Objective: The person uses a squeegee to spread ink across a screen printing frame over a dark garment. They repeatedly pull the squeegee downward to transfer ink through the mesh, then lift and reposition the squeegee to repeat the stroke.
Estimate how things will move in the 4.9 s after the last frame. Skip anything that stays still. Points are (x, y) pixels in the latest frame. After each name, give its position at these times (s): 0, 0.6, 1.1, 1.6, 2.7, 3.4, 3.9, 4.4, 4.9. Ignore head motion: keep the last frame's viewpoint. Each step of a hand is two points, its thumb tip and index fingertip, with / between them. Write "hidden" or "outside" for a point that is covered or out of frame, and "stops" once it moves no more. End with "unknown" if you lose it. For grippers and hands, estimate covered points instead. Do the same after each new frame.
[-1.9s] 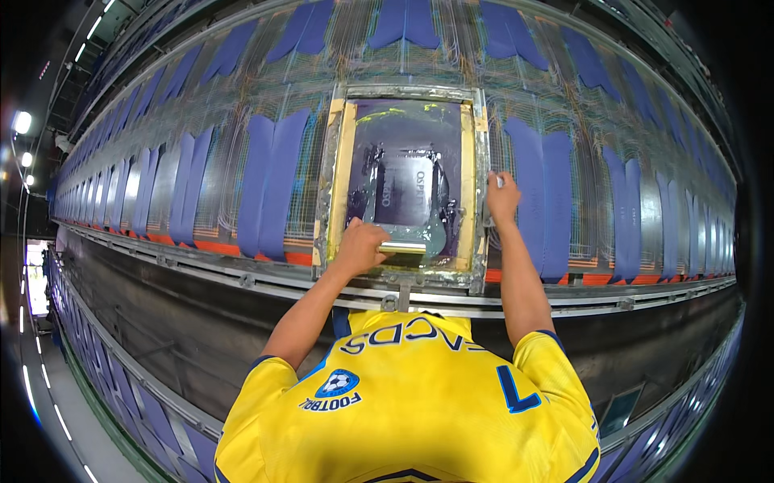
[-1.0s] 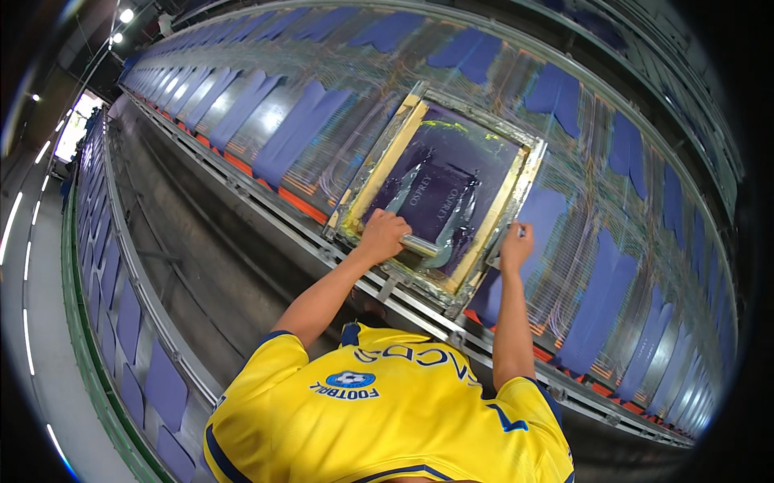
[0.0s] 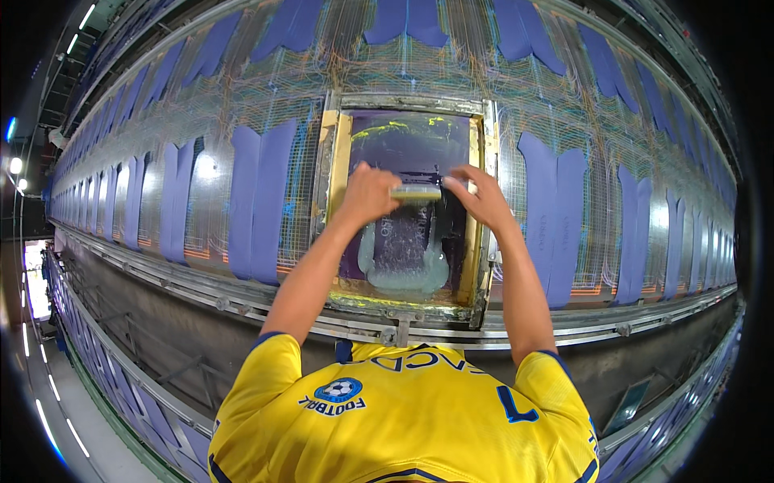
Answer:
metal-handled squeegee: (412, 193) (417, 254) (418, 258) (421, 177) (427, 172) (424, 242) (406, 249) (401, 228) (312, 246)
screen printing frame: (408, 205) (408, 205) (408, 205) (408, 205) (408, 205) (408, 205) (416, 186) (402, 186) (315, 185)
left hand: (399, 201)/(394, 192) (400, 260)/(402, 250) (400, 264)/(403, 255) (412, 186)/(404, 178) (418, 179)/(413, 171) (403, 247)/(406, 236) (392, 253)/(395, 242) (379, 232)/(389, 226) (303, 248)/(301, 241)
right hand: (447, 184)/(453, 172) (434, 262)/(434, 249) (435, 267)/(432, 252) (433, 187)/(438, 177) (440, 181)/(443, 169) (456, 220)/(467, 202) (511, 181)/(515, 186) (504, 169)/(508, 181) (419, 164)/(425, 173)

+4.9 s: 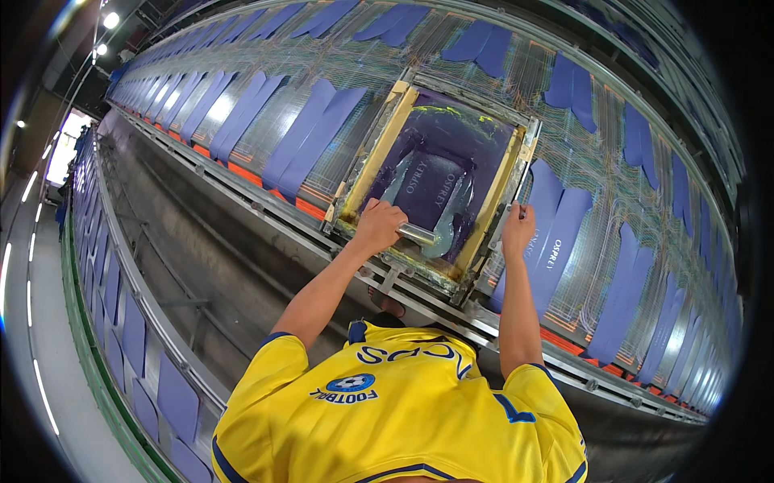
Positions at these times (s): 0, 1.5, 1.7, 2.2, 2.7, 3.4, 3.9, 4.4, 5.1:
metal-handled squeegee: (409, 233) (422, 184) (437, 141) (431, 157) (408, 196) (443, 133) (397, 210) (418, 194) (379, 214)
screen printing frame: (434, 184) (427, 156) (427, 156) (427, 156) (427, 156) (427, 156) (411, 164) (432, 172) (409, 158)
left hand: (398, 232)/(402, 224) (409, 182)/(409, 177) (427, 143)/(424, 138) (419, 160)/(418, 152) (397, 194)/(398, 187) (439, 135)/(433, 130) (380, 211)/(386, 201) (405, 196)/(406, 187) (369, 214)/(372, 208)
right hand: (515, 203)/(515, 212) (432, 195)/(436, 187) (442, 152)/(447, 150) (438, 168)/(443, 161) (419, 202)/(423, 194) (448, 140)/(453, 137) (479, 178)/(493, 172) (512, 201)/(517, 208) (501, 177)/(504, 184)

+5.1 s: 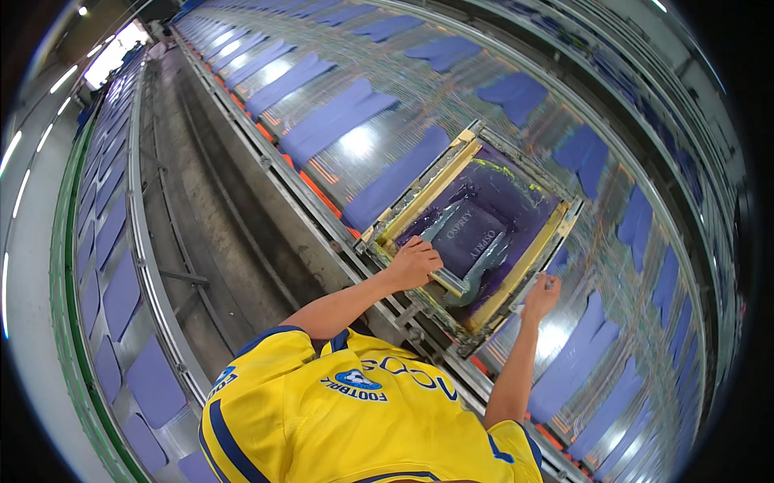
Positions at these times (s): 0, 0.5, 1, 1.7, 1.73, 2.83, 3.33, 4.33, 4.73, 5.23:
metal-handled squeegee: (439, 278) (426, 262) (452, 223) (453, 213) (456, 208) (470, 191) (447, 215) (429, 224) (399, 260) (473, 200)
screen printing frame: (474, 233) (457, 229) (456, 211) (456, 211) (456, 211) (456, 211) (456, 211) (456, 211) (447, 234) (460, 222)
left hand: (429, 275)/(435, 271) (416, 263)/(417, 251) (440, 222)/(443, 213) (443, 211)/(443, 202) (448, 205)/(447, 197) (461, 192)/(459, 185) (437, 212)/(440, 204) (415, 219)/(421, 214) (392, 256)/(396, 246) (461, 202)/(462, 194)
right hand: (544, 274)/(544, 281) (525, 268)/(524, 276) (515, 231)/(526, 234) (456, 225)/(463, 221) (460, 219)/(466, 216) (469, 202)/(475, 200) (449, 225)/(456, 221) (436, 227)/(450, 222) (518, 261)/(520, 269) (531, 253)/(530, 261)

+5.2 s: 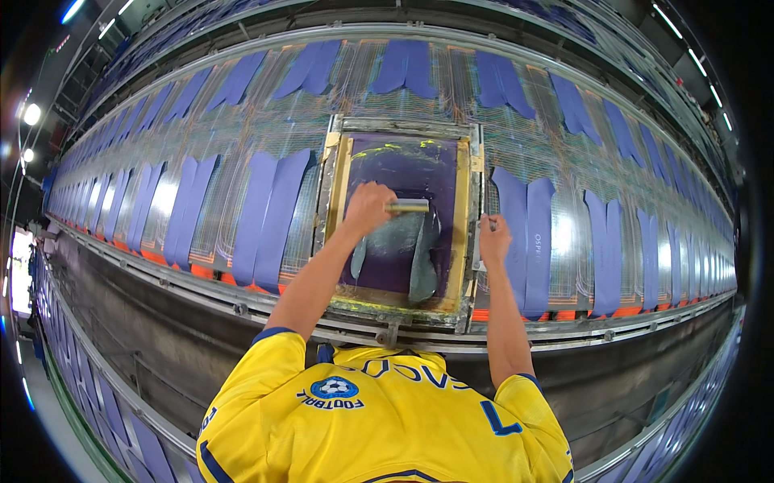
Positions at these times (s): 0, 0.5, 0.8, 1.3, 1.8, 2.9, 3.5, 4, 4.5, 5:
metal-handled squeegee: (403, 206) (404, 289) (405, 290) (398, 261) (393, 187) (392, 192) (380, 265) (389, 200) (387, 188) (378, 292)
screen printing frame: (400, 217) (401, 221) (404, 222) (397, 221) (392, 223) (392, 223) (392, 223) (392, 223) (392, 223) (391, 234)
left hand: (394, 215)/(391, 208) (390, 291)/(394, 283) (395, 297)/(393, 290) (383, 269)/(382, 258) (384, 196)/(380, 190) (383, 198)/(377, 192) (367, 259)/(368, 252) (379, 209)/(374, 200) (380, 199)/(374, 192) (364, 298)/(366, 288)
right hand: (485, 215)/(487, 220) (484, 223)/(487, 224) (485, 233)/(489, 234) (467, 211)/(474, 213) (402, 199)/(405, 190) (403, 204)/(405, 195) (394, 270)/(394, 257) (398, 211)/(401, 201) (396, 200)/(399, 192) (444, 235)/(458, 227)

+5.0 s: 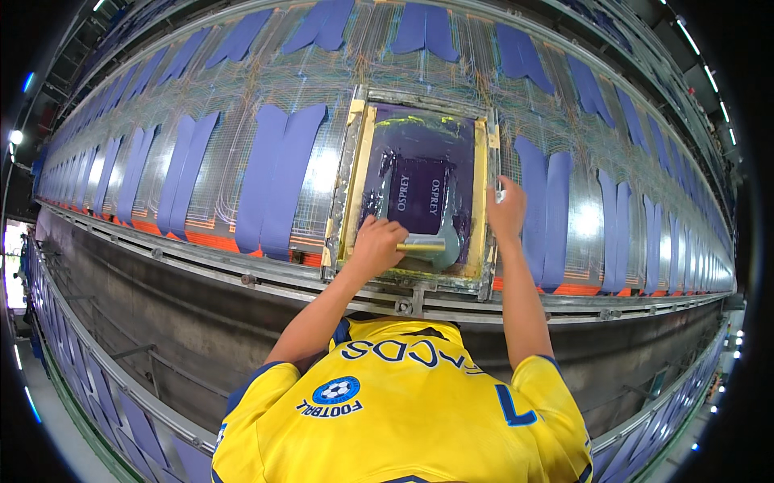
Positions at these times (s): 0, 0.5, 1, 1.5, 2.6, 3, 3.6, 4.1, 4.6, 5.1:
metal-handled squeegee: (416, 245) (450, 186) (449, 281) (407, 278) (340, 209) (418, 244) (473, 226) (477, 226) (491, 234) (492, 237)
screen printing frame: (418, 191) (435, 185) (433, 197) (420, 206) (395, 181) (390, 204) (467, 189) (479, 183) (492, 190) (492, 193)
left hand: (401, 252)/(404, 241) (438, 194)/(434, 186) (431, 275)/(441, 268) (391, 281)/(394, 265) (333, 211)/(334, 209) (414, 248)/(416, 236) (470, 229)/(476, 222) (474, 227)/(479, 220) (490, 238)/(491, 226) (492, 241)/(492, 232)
right hand: (484, 190)/(496, 184) (527, 191)/(530, 197) (526, 201)/(527, 206) (502, 213)/(504, 219) (449, 178)/(451, 176) (477, 193)/(479, 191) (524, 192)/(523, 195) (529, 194)/(529, 199) (542, 203)/(540, 204) (545, 207)/(543, 207)

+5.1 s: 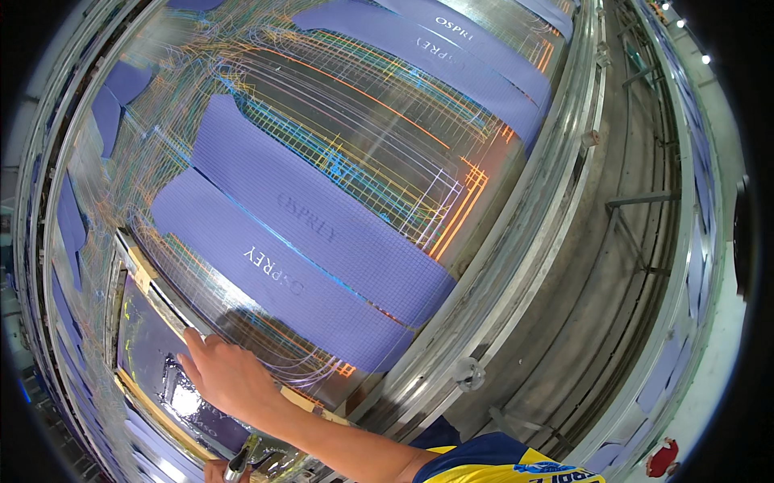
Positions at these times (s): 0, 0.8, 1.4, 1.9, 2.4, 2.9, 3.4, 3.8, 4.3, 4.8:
metal-handled squeegee: (238, 464) outside outside outside (119, 468) (122, 469) outside outside outside outside
screen printing frame: (181, 368) (179, 414) (180, 422) (180, 422) (180, 422) (180, 422) (180, 422) (190, 410) (184, 412) (194, 418)
left hand: (244, 470)/(229, 465) outside outside outside (133, 477)/(127, 475) (133, 477)/(125, 473) outside outside outside outside
right hand: (185, 357)/(197, 335) (120, 450)/(113, 436) outside outside (130, 474)/(122, 471) (130, 473)/(122, 469) outside (122, 482)/(131, 480) outside outside

